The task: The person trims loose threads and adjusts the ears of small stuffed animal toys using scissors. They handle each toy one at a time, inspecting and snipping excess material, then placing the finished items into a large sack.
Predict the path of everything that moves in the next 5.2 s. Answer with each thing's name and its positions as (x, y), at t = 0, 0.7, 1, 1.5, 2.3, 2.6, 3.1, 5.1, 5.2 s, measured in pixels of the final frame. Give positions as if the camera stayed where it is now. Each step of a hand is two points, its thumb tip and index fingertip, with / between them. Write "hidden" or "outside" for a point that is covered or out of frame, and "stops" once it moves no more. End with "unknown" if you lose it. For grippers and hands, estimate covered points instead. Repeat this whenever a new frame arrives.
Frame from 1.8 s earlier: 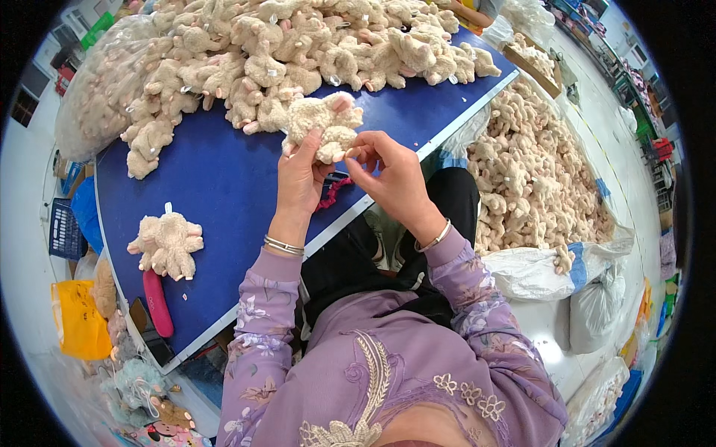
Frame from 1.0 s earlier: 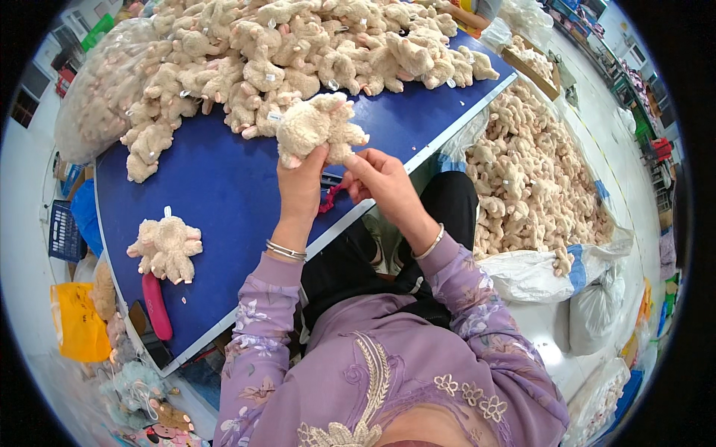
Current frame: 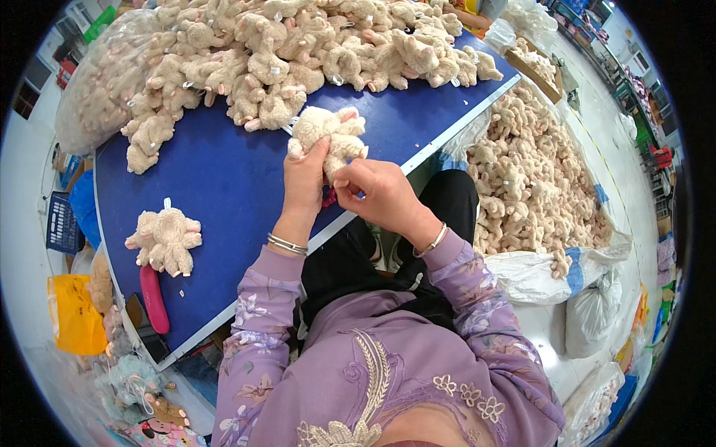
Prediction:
cream plush toy: (329, 137) (368, 131) (402, 115) hidden hidden hidden hidden hidden hidden
cream plush toy: (281, 106) (281, 106) (281, 106) (285, 107) (335, 133) (330, 129) (321, 130) (311, 136) (312, 136)
black thread snips with pink cord: (329, 194) (329, 194) (329, 194) (329, 194) (329, 194) (329, 194) (329, 194) (352, 139) (352, 139)
left hand: (328, 137)/(330, 127) (350, 144)/(349, 144) (318, 129)/(325, 133) (282, 121)/(272, 108) (329, 130)/(330, 118) (334, 133)/(331, 127) (313, 123)/(314, 119) stops
right hand: (342, 190)/(348, 183) (380, 144)/(373, 146) (424, 123)/(412, 119) (383, 168)/(377, 170) (368, 149)/(373, 145) (353, 148)/(360, 138) (378, 118)/(371, 128) (350, 149)/(356, 148) (350, 148)/(356, 148)

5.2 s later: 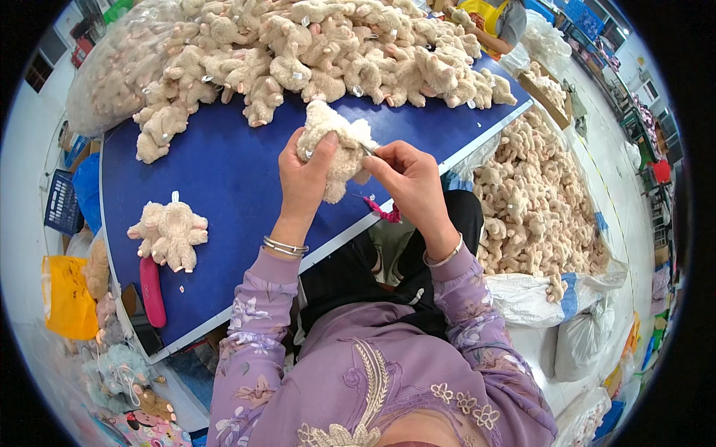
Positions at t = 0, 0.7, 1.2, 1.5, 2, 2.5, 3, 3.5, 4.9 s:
cream plush toy: (335, 148) (347, 147) (348, 154) (374, 133) (348, 139) (327, 128) (333, 137) (324, 138) (352, 143)
black thread snips with pink cord: (374, 154) (405, 162) stops
left hand: (332, 134)/(332, 133) (330, 136)/(333, 125) (335, 138)/(340, 127) (343, 141)/(333, 130) (339, 139)/(354, 146) (340, 145)/(338, 123) (358, 145)/(353, 117) (345, 141)/(337, 123) (364, 159)/(363, 138)
right hand: (368, 162)/(373, 162) (404, 135)/(390, 138) (385, 165)/(384, 144) (399, 156)/(399, 136) (370, 175)/(365, 148) (367, 161)/(360, 165) (357, 178)/(365, 168) (354, 189)/(367, 184) (390, 168)/(398, 163)

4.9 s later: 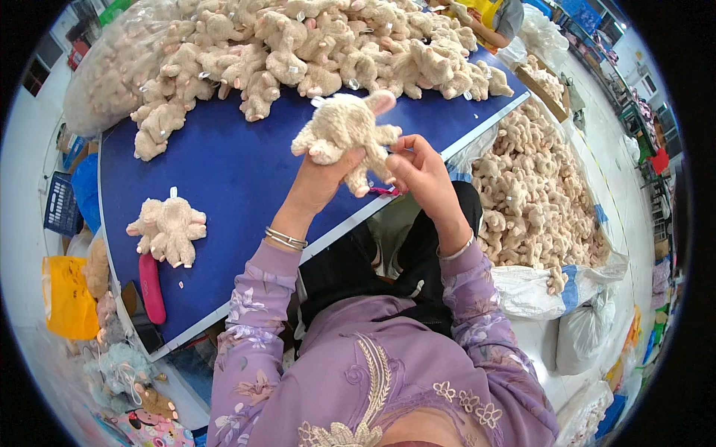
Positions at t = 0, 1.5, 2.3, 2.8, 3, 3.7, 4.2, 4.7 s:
cream plush toy: (260, 95) (267, 94) (360, 138) (348, 134) (352, 137) (339, 157) (324, 149) (325, 152)
black thread snips with pink cord: (398, 151) (398, 151) (398, 151) (398, 151) (398, 151) (398, 151) (388, 150) (383, 160)
left hand: (359, 150)/(358, 129) (275, 103)/(256, 86) (357, 161)/(356, 153) (340, 147)/(338, 144) (347, 156)/(341, 154) (348, 159)/(351, 148) (335, 151)/(337, 137) (339, 149)/(342, 141)
right hand: (385, 158)/(393, 153) (448, 135)/(439, 132) (387, 143)/(377, 139) (385, 141)/(390, 128) (372, 141)/(383, 122) (398, 130)/(400, 142) (390, 151)/(401, 148) (375, 177)/(384, 165)

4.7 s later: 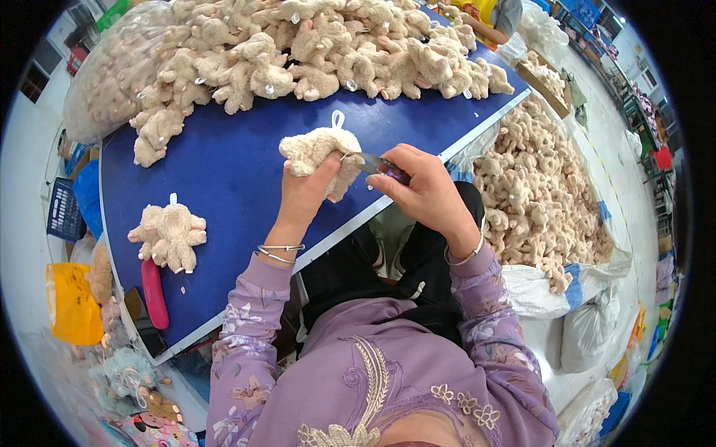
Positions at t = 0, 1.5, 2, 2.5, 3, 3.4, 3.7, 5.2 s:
cream plush toy: (323, 156) (347, 144) (350, 143) (332, 139) (329, 140) (320, 141) (318, 146) (335, 152)
black thread snips with pink cord: (380, 167) (392, 134) stops
left hand: (339, 153)/(342, 145) (302, 135)/(320, 134) (337, 155)/(340, 139) (327, 149)/(341, 141) (336, 148)/(334, 134) (331, 155)/(328, 141) (332, 148)/(330, 137) (330, 141)/(341, 132)
right hand: (375, 181)/(383, 169) (384, 144)/(384, 141) (426, 122)/(407, 131) (364, 168)/(374, 156) (378, 151)/(384, 156) (357, 162)/(352, 165) (349, 181)/(355, 171) (368, 170)/(379, 161)

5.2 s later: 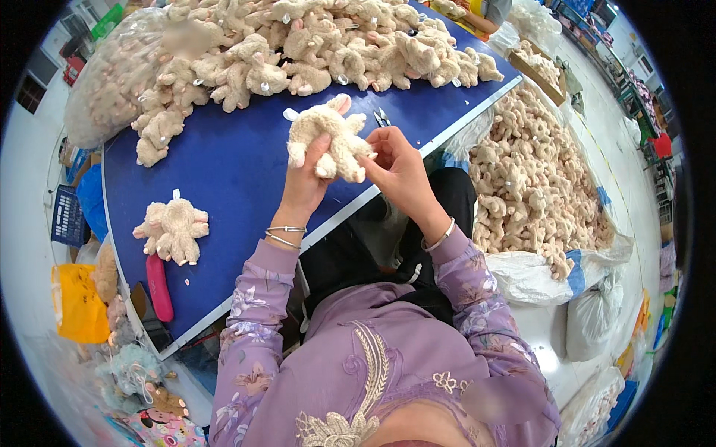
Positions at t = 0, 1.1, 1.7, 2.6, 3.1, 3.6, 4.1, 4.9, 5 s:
cream plush toy: (328, 141) (530, 103) hidden hidden hidden hidden hidden hidden hidden
black thread snips with pink cord: (383, 120) (383, 120) (365, 113) (348, 146) (360, 159) (348, 167) (341, 168) stops
cream plush toy: hidden hidden hidden (223, 117) (278, 121) (266, 118) stops
left hand: (323, 131)/(334, 122) (281, 115)/(300, 115) (279, 80)/(269, 71) (219, 88)/(206, 93) (285, 71)/(271, 72) (333, 136)/(324, 114) (336, 117)/(341, 106) (350, 140)/(351, 114) (350, 141)/(351, 114)
right hand: (360, 157)/(371, 148) (523, 119)/(504, 94) (384, 139)/(391, 121) (367, 172)/(368, 154) (360, 173)/(365, 159) (355, 177)/(357, 164) (383, 134)/(381, 122) (375, 158)/(380, 135) (375, 158)/(379, 138)

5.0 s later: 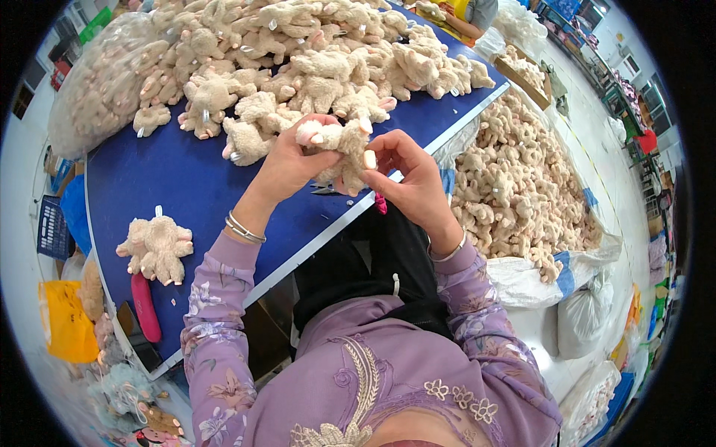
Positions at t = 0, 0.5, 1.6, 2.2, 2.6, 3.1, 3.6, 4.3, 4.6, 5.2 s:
cream plush toy: (342, 151) (324, 169) (330, 142) (324, 139) (328, 144) (337, 146) (455, 98) hidden hidden hidden
cream plush toy: (290, 118) (290, 118) (290, 118) (290, 118) (290, 118) (290, 118) (290, 118) (341, 140) (343, 132) (328, 131)
left hand: (338, 155)/(340, 127) (327, 144)/(337, 143) (339, 147)/(339, 134) (322, 135)/(333, 127) (331, 143)/(339, 132) (349, 157)/(352, 132) (328, 138)/(329, 126) (327, 134)/(332, 122) (322, 122)/(333, 116) (332, 132)/(337, 127)
right hand: (365, 174)/(369, 152) (363, 186)/(358, 172) (355, 187)/(359, 174) (375, 164)/(381, 149) (365, 166)/(374, 154) (386, 152)/(386, 141) (479, 126)/(470, 116) (363, 166)/(363, 144) (369, 160)/(369, 143) (370, 169)/(376, 145)

